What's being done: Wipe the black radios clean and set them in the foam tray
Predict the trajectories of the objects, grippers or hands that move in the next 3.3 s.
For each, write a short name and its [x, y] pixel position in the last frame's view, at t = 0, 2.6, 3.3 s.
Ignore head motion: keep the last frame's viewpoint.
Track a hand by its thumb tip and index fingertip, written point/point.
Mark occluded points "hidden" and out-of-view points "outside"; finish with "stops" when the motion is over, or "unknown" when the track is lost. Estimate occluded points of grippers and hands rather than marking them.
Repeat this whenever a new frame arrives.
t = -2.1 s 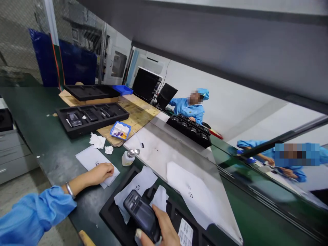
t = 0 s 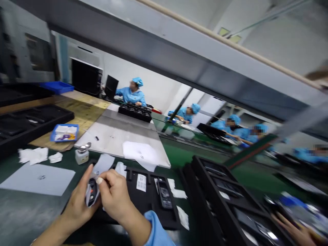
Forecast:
black radio: [165, 194] [104, 195] [81, 186]
white protective bag: [94, 190] [137, 181] [137, 181]
left hand: [99, 190]/[89, 167] [65, 181]/[60, 185] [53, 175]/[58, 180]
right hand: [100, 179]/[96, 182] [104, 201]/[111, 183] [77, 194]/[85, 177]

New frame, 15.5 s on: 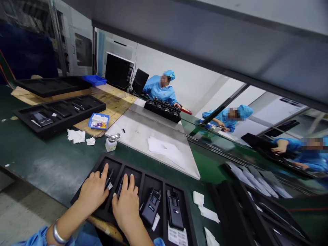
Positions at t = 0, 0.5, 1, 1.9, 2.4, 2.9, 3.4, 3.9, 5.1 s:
black radio: [107, 179] [110, 181] [130, 185] [131, 185] [128, 199] [126, 201] [119, 184] [116, 192] [117, 161]
black radio: [122, 186] [129, 188] [136, 190] [138, 188] [137, 200] [135, 203] [135, 190] [131, 196] [128, 165]
left hand: [105, 185]/[107, 164] [115, 179]/[112, 166] [133, 179]/[129, 169] [134, 181]/[131, 170] [124, 208]/[126, 181] [125, 212]/[128, 185] [119, 179]/[119, 172] [120, 179]/[123, 187] [118, 161]/[113, 150]
right hand: [119, 195]/[125, 174] [128, 191]/[135, 171] [140, 183]/[139, 174] [139, 186]/[142, 174] [129, 210]/[139, 186] [129, 211]/[138, 188] [136, 197]/[142, 182] [136, 191]/[131, 180] [127, 175]/[134, 157]

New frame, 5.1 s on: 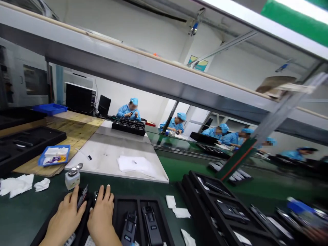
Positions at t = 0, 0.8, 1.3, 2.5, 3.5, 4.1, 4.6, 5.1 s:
black radio: [81, 200] [74, 209] stops
black radio: [96, 200] [103, 206] stops
black radio: [129, 229] [129, 235] [131, 228] [136, 226] [137, 239] [129, 240] [122, 242] [127, 212]
black radio: [152, 226] [152, 225] [154, 225] [144, 220] [149, 235] [144, 229] [144, 236] [143, 210]
left hand: [82, 199]/[76, 187] [121, 231]/[122, 210] [136, 220]/[128, 203] [138, 231]/[132, 206] outside/[136, 221] unknown
right hand: [96, 213]/[103, 187] [152, 230]/[156, 214] [153, 226]/[153, 209] [141, 236]/[143, 211] outside/[142, 218] [146, 228]/[140, 213] [144, 236]/[138, 220] [141, 209]/[140, 205]

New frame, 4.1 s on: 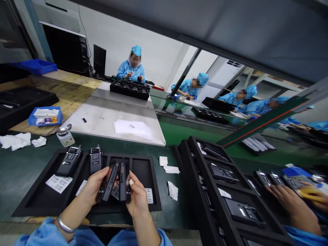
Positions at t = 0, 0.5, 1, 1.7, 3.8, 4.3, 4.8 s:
black radio: [113, 188] [105, 189] [114, 167] hidden [111, 170] hidden hidden
black radio: [124, 182] [119, 189] [128, 168] hidden [121, 164] stops
white wiping cloth: [173, 191] [173, 191] [173, 191] [173, 191] [106, 145] [59, 137] [63, 132]
right hand: [129, 180]/[126, 168] [125, 186]/[122, 174] [128, 165]/[127, 162] [144, 170]/[147, 155] [110, 148]/[108, 145] [65, 137]/[59, 139] [73, 134]/[65, 135]

